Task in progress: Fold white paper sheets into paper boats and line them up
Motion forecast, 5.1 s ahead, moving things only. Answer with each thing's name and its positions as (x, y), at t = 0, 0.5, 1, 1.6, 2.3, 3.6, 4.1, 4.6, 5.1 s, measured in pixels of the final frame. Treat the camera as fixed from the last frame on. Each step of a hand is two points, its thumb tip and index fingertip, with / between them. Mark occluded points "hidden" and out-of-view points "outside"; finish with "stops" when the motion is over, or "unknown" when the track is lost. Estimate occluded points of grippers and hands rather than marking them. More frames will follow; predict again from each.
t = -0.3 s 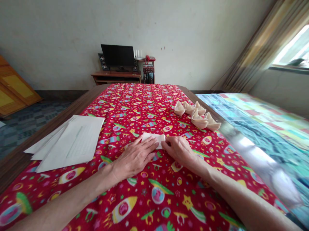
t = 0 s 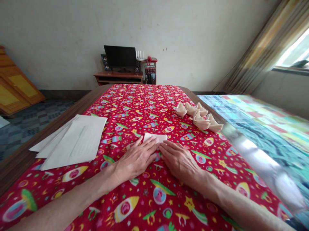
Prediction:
left hand: (156, 156)/(162, 146) (143, 158)/(151, 148) (153, 158)/(159, 149) (144, 157)/(150, 148) (140, 152)/(148, 142) (149, 148)/(145, 153) (148, 148)/(144, 153) (147, 149)/(151, 137) (150, 154)/(161, 148)
right hand: (163, 154)/(159, 148) (168, 156)/(163, 151) (167, 155)/(163, 151) (167, 153)/(165, 154) (165, 144)/(167, 147) (164, 149)/(163, 150) (162, 148)/(164, 149) (162, 148)/(165, 149) (162, 150)/(159, 149)

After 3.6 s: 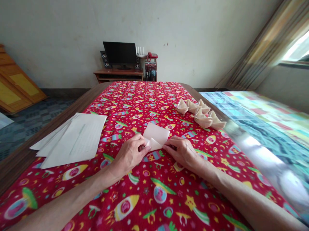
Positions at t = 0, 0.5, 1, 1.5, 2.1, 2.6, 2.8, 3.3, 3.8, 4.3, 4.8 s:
left hand: (150, 146)/(146, 151) (149, 146)/(145, 151) (148, 147)/(151, 135) (151, 152)/(162, 146) (143, 156)/(156, 148) (133, 160)/(148, 153) (137, 150)/(146, 147) (147, 143)/(143, 150) (147, 144)/(143, 150) (150, 147)/(154, 142) (134, 159)/(150, 155)
right hand: (165, 147)/(164, 148) (163, 146)/(165, 147) (163, 146)/(166, 147) (163, 148)/(160, 147) (167, 152)/(164, 153) (167, 152)/(165, 153) (167, 151)/(164, 152) (167, 150)/(162, 151) (165, 152)/(155, 147) stops

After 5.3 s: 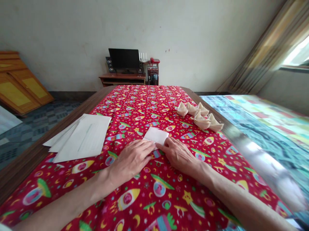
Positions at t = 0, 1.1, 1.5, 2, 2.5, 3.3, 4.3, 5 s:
white folded paper sheet: (155, 137) (156, 135) (154, 146) (152, 144) (151, 144) (151, 143) (154, 143) (153, 143)
left hand: (149, 154)/(157, 147) (142, 137)/(148, 137) (142, 150)/(154, 146) (135, 159)/(151, 149) (135, 161)/(151, 149) (138, 166)/(154, 154) (137, 164)/(156, 150) (140, 159)/(151, 144)
right hand: (166, 150)/(156, 144) (167, 140)/(163, 137) (159, 158)/(160, 159) (157, 149)/(162, 153) (157, 148)/(162, 150) (157, 147)/(161, 149) (159, 163)/(151, 160) (158, 164)/(150, 159)

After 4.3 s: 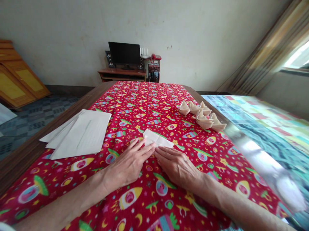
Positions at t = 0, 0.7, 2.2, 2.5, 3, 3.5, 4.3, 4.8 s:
left hand: (138, 162)/(158, 148) (141, 156)/(153, 141) (156, 147)/(159, 131) (155, 147)/(159, 134) stops
right hand: (161, 162)/(153, 158) (160, 163)/(152, 157) (166, 148)/(170, 143) (168, 146)/(169, 143) (171, 145)/(168, 145) (170, 146)/(168, 142) (172, 147)/(169, 146) (172, 147)/(169, 145)

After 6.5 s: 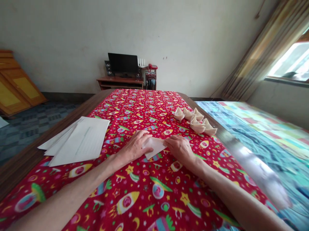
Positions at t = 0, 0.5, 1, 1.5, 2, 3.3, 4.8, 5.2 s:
left hand: (153, 150)/(153, 138) (154, 148)/(154, 136) (153, 149)/(154, 135) (147, 144)/(151, 146) (144, 155)/(155, 150) (147, 146)/(148, 136) (142, 147)/(141, 152) (141, 144)/(137, 149)
right hand: (166, 143)/(167, 147) (165, 141)/(165, 145) (161, 143)/(161, 145) (161, 146)/(160, 149) (162, 154)/(160, 153) (159, 146)/(160, 139) (164, 146)/(165, 152) (164, 145)/(166, 149)

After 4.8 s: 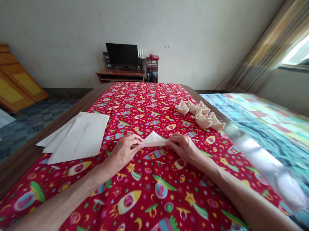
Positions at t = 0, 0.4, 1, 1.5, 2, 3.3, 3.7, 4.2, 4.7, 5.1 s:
white folded paper sheet: (154, 140) (154, 140) (155, 139) (153, 138) (153, 140) (146, 133) (147, 136) (151, 142) (151, 147) (153, 147)
left hand: (143, 144)/(143, 148) (142, 140)/(139, 145) (153, 150)/(159, 140) (156, 157)/(161, 145) (142, 156)/(147, 144) (149, 139)/(147, 123) (148, 140)/(152, 129) (142, 138)/(150, 133) (145, 146)/(154, 141) (147, 150)/(151, 150)
right hand: (167, 142)/(168, 148) (166, 140)/(169, 144) (167, 141)/(169, 144) (162, 148)/(155, 140) (165, 154)/(159, 148) (154, 139)/(156, 142) (153, 140)/(154, 138) (160, 139)/(161, 140) (159, 144)/(160, 146) (160, 144)/(160, 146)

